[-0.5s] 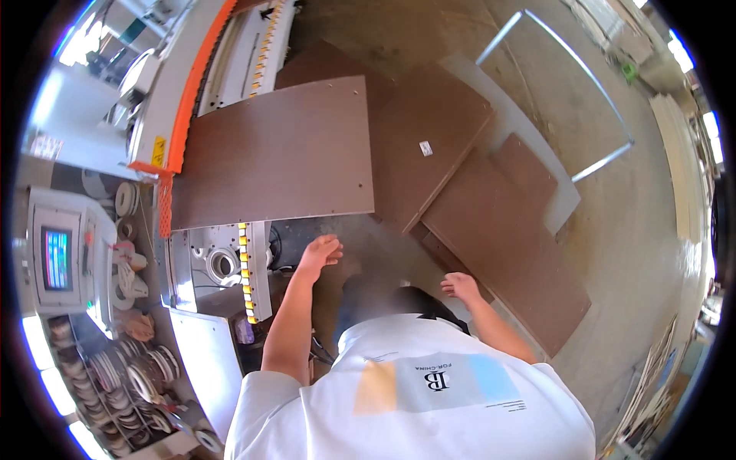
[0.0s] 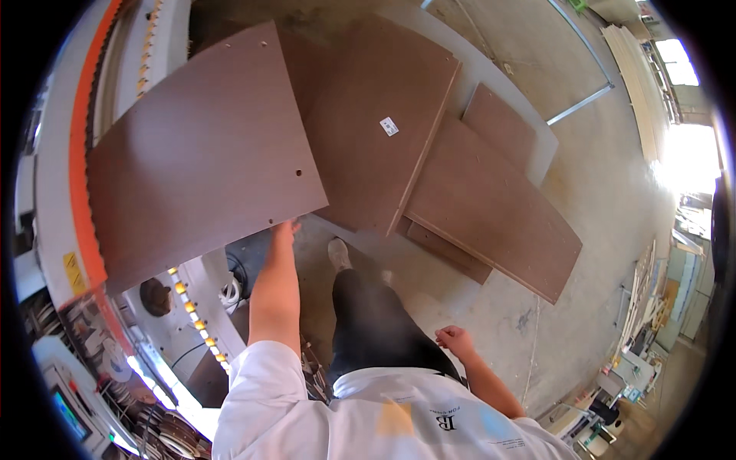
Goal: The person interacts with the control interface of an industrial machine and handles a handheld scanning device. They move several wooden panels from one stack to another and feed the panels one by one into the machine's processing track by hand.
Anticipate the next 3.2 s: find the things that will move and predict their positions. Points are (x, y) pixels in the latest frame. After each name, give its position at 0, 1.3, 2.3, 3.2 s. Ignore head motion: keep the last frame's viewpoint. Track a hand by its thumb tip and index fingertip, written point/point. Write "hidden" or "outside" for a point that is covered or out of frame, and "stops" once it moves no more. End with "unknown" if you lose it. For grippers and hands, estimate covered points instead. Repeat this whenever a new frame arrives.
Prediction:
brown wooden panel with white label: (379, 129) (454, 233) (290, 260) (233, 278)
left hand: (284, 204)/(286, 207) (414, 285)/(415, 280) (318, 350)/(314, 340) (281, 349)/(258, 354)
right hand: (439, 332)/(439, 334) (496, 319)/(479, 316) (459, 256)/(447, 257) (360, 283)/(370, 267)

